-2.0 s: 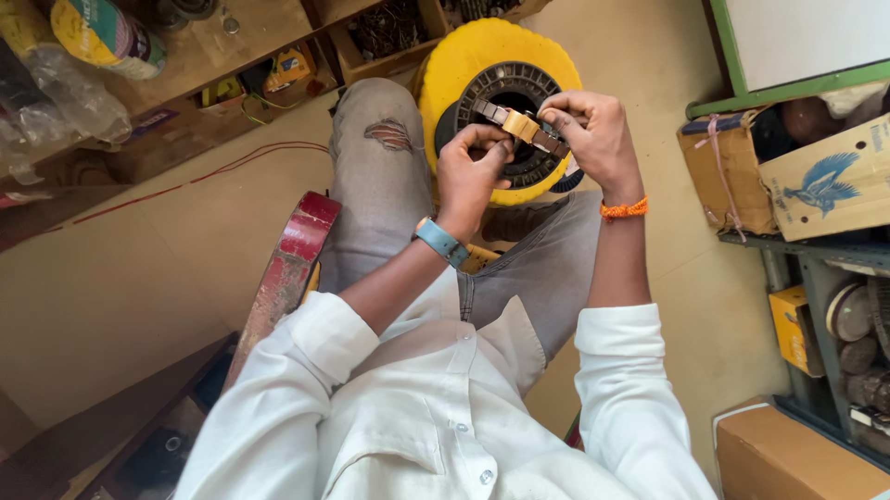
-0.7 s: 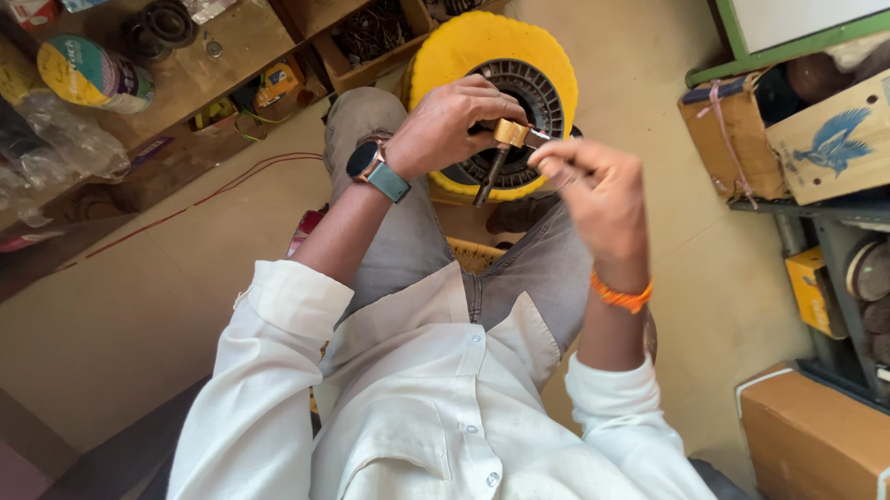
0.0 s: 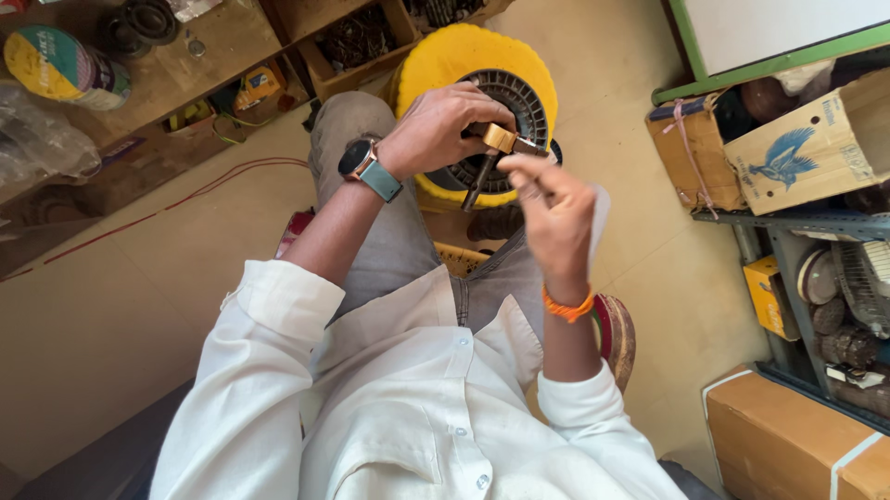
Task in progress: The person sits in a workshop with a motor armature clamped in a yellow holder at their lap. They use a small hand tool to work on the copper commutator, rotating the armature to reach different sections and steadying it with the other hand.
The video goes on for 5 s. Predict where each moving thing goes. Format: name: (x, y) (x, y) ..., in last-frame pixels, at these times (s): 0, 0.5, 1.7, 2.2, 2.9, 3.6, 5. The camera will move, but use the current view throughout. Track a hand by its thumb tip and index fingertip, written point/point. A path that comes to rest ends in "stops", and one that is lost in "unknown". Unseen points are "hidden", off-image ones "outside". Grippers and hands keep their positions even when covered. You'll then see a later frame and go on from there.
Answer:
thin copper winding wire: (501, 164) (490, 208) (555, 116) (581, 145) (475, 184) (481, 209) (542, 134)
left hand: (489, 152)/(509, 123) (481, 178)/(504, 135) (487, 142)/(479, 146) (497, 157)/(515, 128) (489, 158)/(502, 127) (490, 163)/(506, 132) (476, 145)/(469, 143)
right hand: (515, 176)/(506, 168) (504, 224)/(496, 207) (562, 112)/(557, 111) (598, 144)/(588, 147) (482, 194)/(480, 182) (496, 228)/(488, 204) (549, 132)/(545, 134)

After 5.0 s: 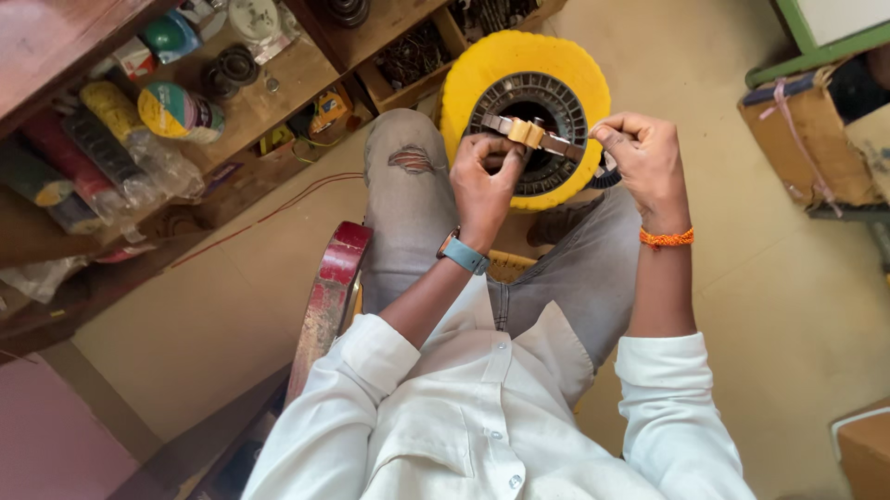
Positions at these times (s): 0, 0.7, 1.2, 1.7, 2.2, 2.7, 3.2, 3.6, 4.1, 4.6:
thin copper winding wire: (588, 132) (587, 165) (508, 191) (520, 222) (519, 116) (569, 122) (614, 131) (527, 177) (511, 174) (524, 234)
left hand: (518, 149)/(511, 147) (515, 157)/(539, 127) (529, 161)/(548, 129) (505, 225)/(524, 210) (509, 157)/(516, 156) (522, 151)/(526, 152) (536, 159)/(553, 125) (528, 157)/(547, 131) (536, 153)/(547, 127) (523, 234)/(533, 201)
right hand: (596, 129)/(592, 132) (600, 166)/(593, 167) (523, 199)/(517, 192) (537, 237)/(528, 222) (529, 109)/(528, 104) (579, 123)/(577, 122) (624, 134)/(621, 131) (538, 184)/(539, 176) (521, 185)/(520, 175) (542, 244)/(533, 231)

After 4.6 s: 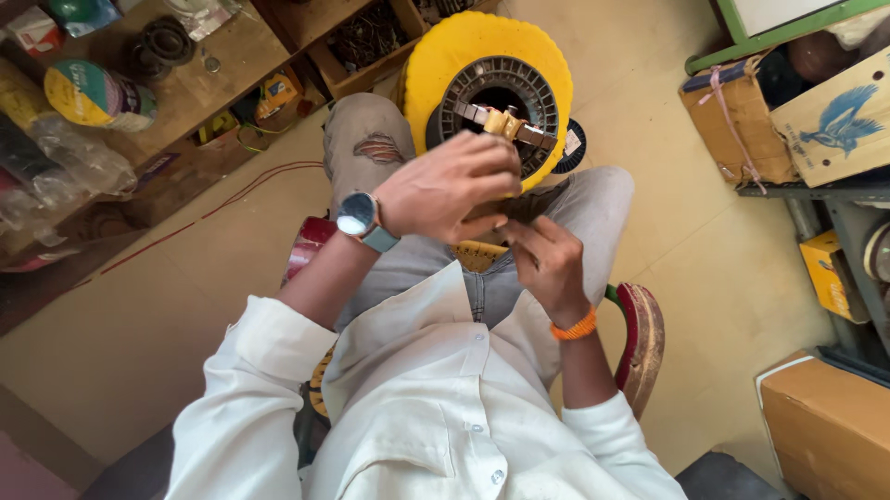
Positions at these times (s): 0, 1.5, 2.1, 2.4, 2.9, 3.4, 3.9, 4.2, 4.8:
motor armature with metal shaft: (502, 125) (502, 125) (499, 127) (502, 125) (494, 122) (494, 122) (479, 123) (515, 129) (502, 129)
thin copper winding wire: (498, 224) (606, 111) (513, 185) (472, 213) (493, 234) (485, 100) (569, 123) (570, 151) (469, 177)
left hand: (499, 224)/(509, 190) (506, 151)/(519, 113) (498, 142)/(513, 112) (500, 143)/(512, 107) (482, 239)/(501, 217) (468, 143)/(472, 140) (468, 140)/(465, 140) (503, 160)/(512, 130) (501, 147)/(518, 117)
right hand: (515, 233)/(506, 221) (611, 108)/(609, 110) (529, 188)/(523, 188) (485, 221)/(475, 210) (498, 240)/(494, 235) (500, 94)/(493, 90) (577, 124)/(571, 126) (580, 152)/(573, 153) (484, 189)/(474, 179)

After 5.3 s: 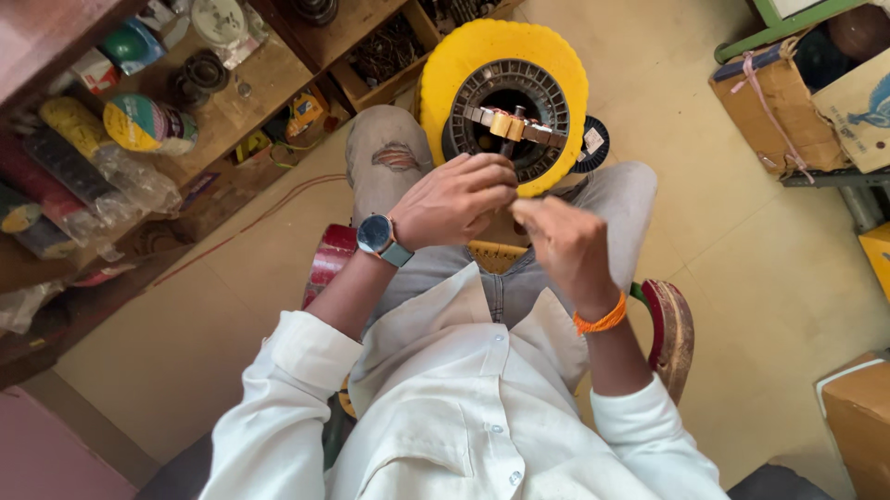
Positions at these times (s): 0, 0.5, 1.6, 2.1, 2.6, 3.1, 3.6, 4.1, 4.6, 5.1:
thin copper winding wire: (512, 206) (512, 104) (505, 164) (506, 161) (493, 161) (516, 206) (499, 89) (572, 91) (603, 103) (504, 170)
left hand: (488, 214)/(513, 196) (494, 140)/(500, 132) (513, 143)/(524, 109) (515, 142)/(527, 107) (518, 140)/(525, 110) (515, 200)/(531, 174) (483, 145)/(489, 140) (501, 139)/(507, 136) (509, 144)/(528, 116) (509, 145)/(525, 116)
right hand: (525, 211)/(519, 203) (525, 93)/(518, 89) (516, 170)/(512, 160) (527, 175)/(513, 160) (514, 166)/(504, 157) (528, 218)/(520, 202) (508, 82)/(513, 78) (582, 87)/(580, 88) (613, 102)/(607, 105) (519, 172)/(511, 169)

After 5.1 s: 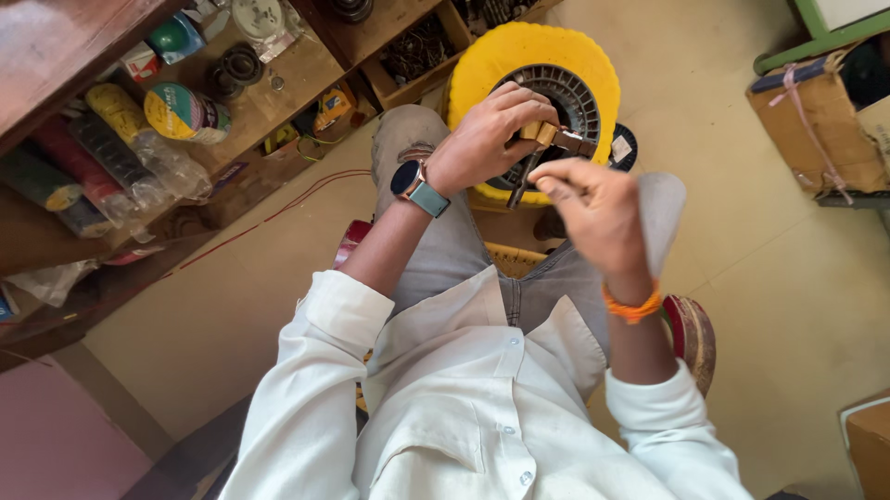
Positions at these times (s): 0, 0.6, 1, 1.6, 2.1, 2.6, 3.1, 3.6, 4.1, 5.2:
thin copper winding wire: (530, 176) (537, 224) (546, 146) (567, 110) (612, 114) (554, 149) (538, 180) (575, 184) (557, 104) (579, 131)
left hand: (536, 151)/(554, 123) (533, 223)/(551, 194) (527, 173)/(527, 167) (534, 135)/(531, 140) (532, 145)/(523, 120) (542, 149)/(556, 119) (542, 153)/(564, 112) (550, 189)/(547, 174) (534, 141)/(541, 145) (538, 148)/(552, 117)
right hand: (545, 179)/(537, 176) (545, 234)/(543, 222) (553, 147)/(559, 142) (574, 109)/(572, 110) (619, 109)/(617, 107) (570, 155)/(562, 150) (556, 196)/(546, 184) (579, 182)/(587, 180) (563, 100)/(566, 96) (595, 134)/(590, 130)

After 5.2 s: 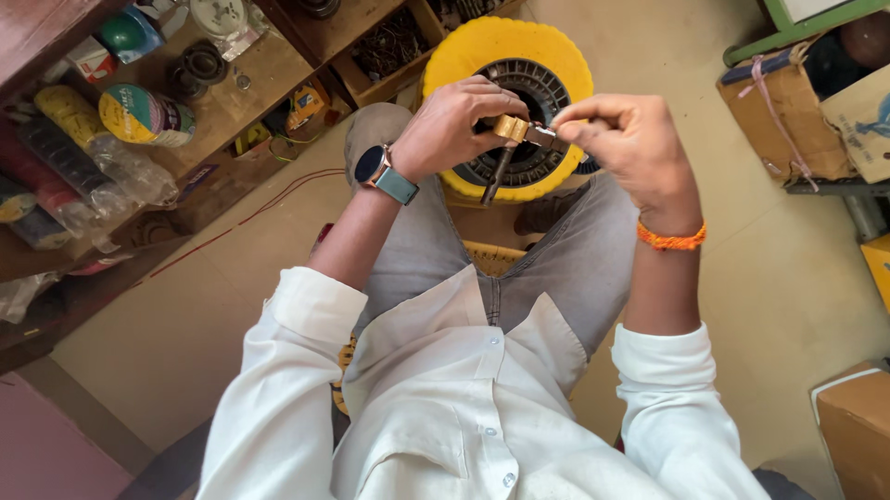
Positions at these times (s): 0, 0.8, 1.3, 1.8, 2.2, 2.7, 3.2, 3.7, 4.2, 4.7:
thin copper winding wire: (552, 128) (520, 194) (518, 88) (555, 92) (604, 110) (519, 161) (521, 207) (509, 85) (534, 99) (555, 99)
left hand: (512, 145)/(525, 113) (512, 198)/(526, 164) (499, 140)/(504, 138) (507, 137)/(509, 136) (506, 146)/(500, 117) (512, 145)/(526, 113) (518, 211)/(537, 187) (494, 139)/(499, 131) (506, 145)/(511, 138) (500, 145)/(505, 142)
right hand: (567, 131)/(562, 126) (528, 201)/(526, 194) (529, 77)/(531, 73) (566, 96)/(562, 92) (613, 111)/(609, 108) (534, 162)/(530, 156) (534, 216)/(526, 204) (525, 81)/(520, 74) (544, 97)/(538, 96) (565, 98)/(559, 97)

